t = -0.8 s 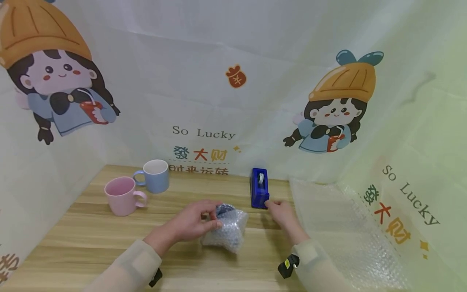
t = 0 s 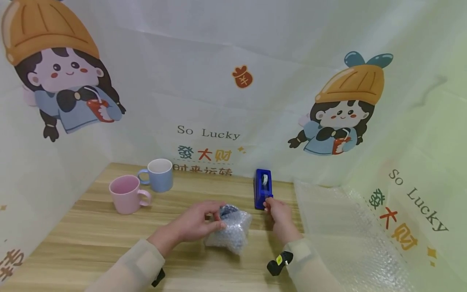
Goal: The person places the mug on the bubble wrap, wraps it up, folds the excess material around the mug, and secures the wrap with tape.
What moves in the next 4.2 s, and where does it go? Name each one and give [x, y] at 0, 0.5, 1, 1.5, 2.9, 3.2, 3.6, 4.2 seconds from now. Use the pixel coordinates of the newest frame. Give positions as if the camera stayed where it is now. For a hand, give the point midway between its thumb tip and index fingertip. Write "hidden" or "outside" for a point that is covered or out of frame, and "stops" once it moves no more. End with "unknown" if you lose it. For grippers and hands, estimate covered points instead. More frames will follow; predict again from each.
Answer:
strip of clear tape: [266, 195] [267, 197] [265, 198] [266, 199] [241, 205] [229, 207] [229, 205] [229, 210]
right hand: [258, 196] [257, 198] [258, 197] [258, 197] [237, 195] [225, 200] [224, 197] [223, 204]

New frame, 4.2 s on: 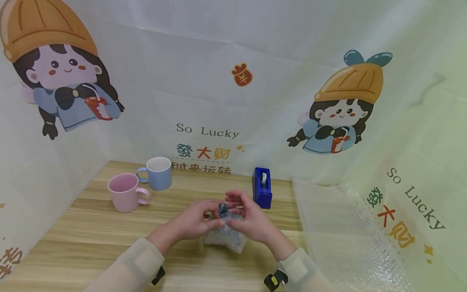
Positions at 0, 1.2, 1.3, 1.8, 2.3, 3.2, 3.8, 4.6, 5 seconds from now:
right hand: [222, 203] [226, 188] [226, 188] [224, 188] [224, 194] [221, 202] [223, 200] [242, 204] [240, 222]

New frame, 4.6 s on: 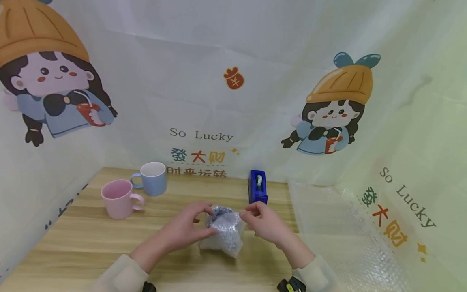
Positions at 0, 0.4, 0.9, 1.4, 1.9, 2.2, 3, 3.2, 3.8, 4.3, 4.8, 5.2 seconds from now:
bubble-wrapped dark mug: [223, 231] [224, 231] [221, 208] [220, 189] [222, 181] stops
bubble wrap sheet: [344, 238] [344, 238] [344, 238] [344, 238] [344, 238] [344, 238] [344, 238] [344, 238] [344, 237] [345, 234] [339, 216] [304, 208]
left hand: [212, 220] [204, 224] [202, 204] [202, 190] [205, 187] [207, 188] [206, 196] [202, 206] [200, 229] [194, 226] [187, 216] [178, 205]
right hand: [237, 207] [235, 226] [231, 205] [230, 192] [232, 188] [233, 187] [257, 182] [279, 185] [298, 224] [303, 223] [305, 197] [266, 203]

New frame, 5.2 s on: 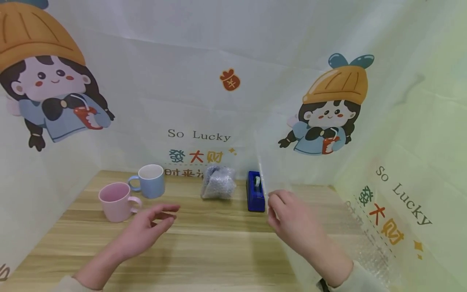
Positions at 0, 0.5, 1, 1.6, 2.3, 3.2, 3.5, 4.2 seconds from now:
bubble wrap sheet: [299, 207] [228, 230] [221, 253] [208, 251] [215, 251] [222, 249] stops
left hand: [176, 207] [160, 184] [170, 258] [160, 265] [171, 260] [186, 251] [185, 251] [126, 188]
right hand: [263, 203] [215, 261] [208, 280] [263, 211] [287, 226] [245, 249] stops

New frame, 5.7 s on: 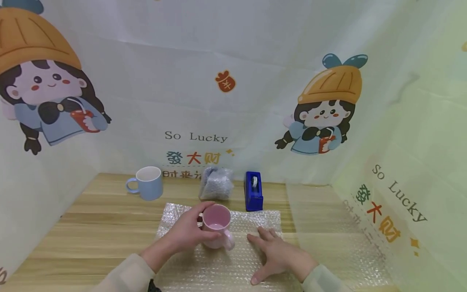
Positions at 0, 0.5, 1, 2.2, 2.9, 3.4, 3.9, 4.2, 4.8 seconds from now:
pink mug: [217, 226] [226, 234] stops
bubble wrap sheet: [217, 254] [217, 254] [217, 254] [218, 258] [219, 259] [217, 260] [216, 260] [214, 259] [206, 255]
left hand: [214, 213] [222, 220] [222, 223] [220, 226] [220, 227] [220, 226] [221, 226] [221, 226] [178, 198]

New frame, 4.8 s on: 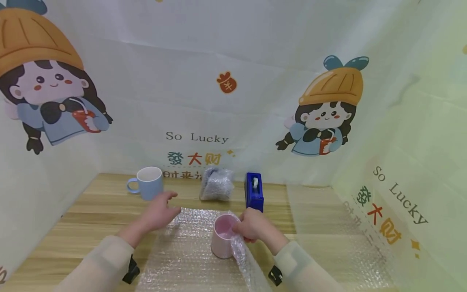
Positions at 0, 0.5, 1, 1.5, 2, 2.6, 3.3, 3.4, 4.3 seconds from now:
bubble wrap sheet: [207, 256] [205, 256] [217, 261] [219, 262] stops
left hand: [178, 199] [179, 207] [216, 209] [222, 224] [216, 226] [212, 229] [222, 221] [224, 220] [226, 214]

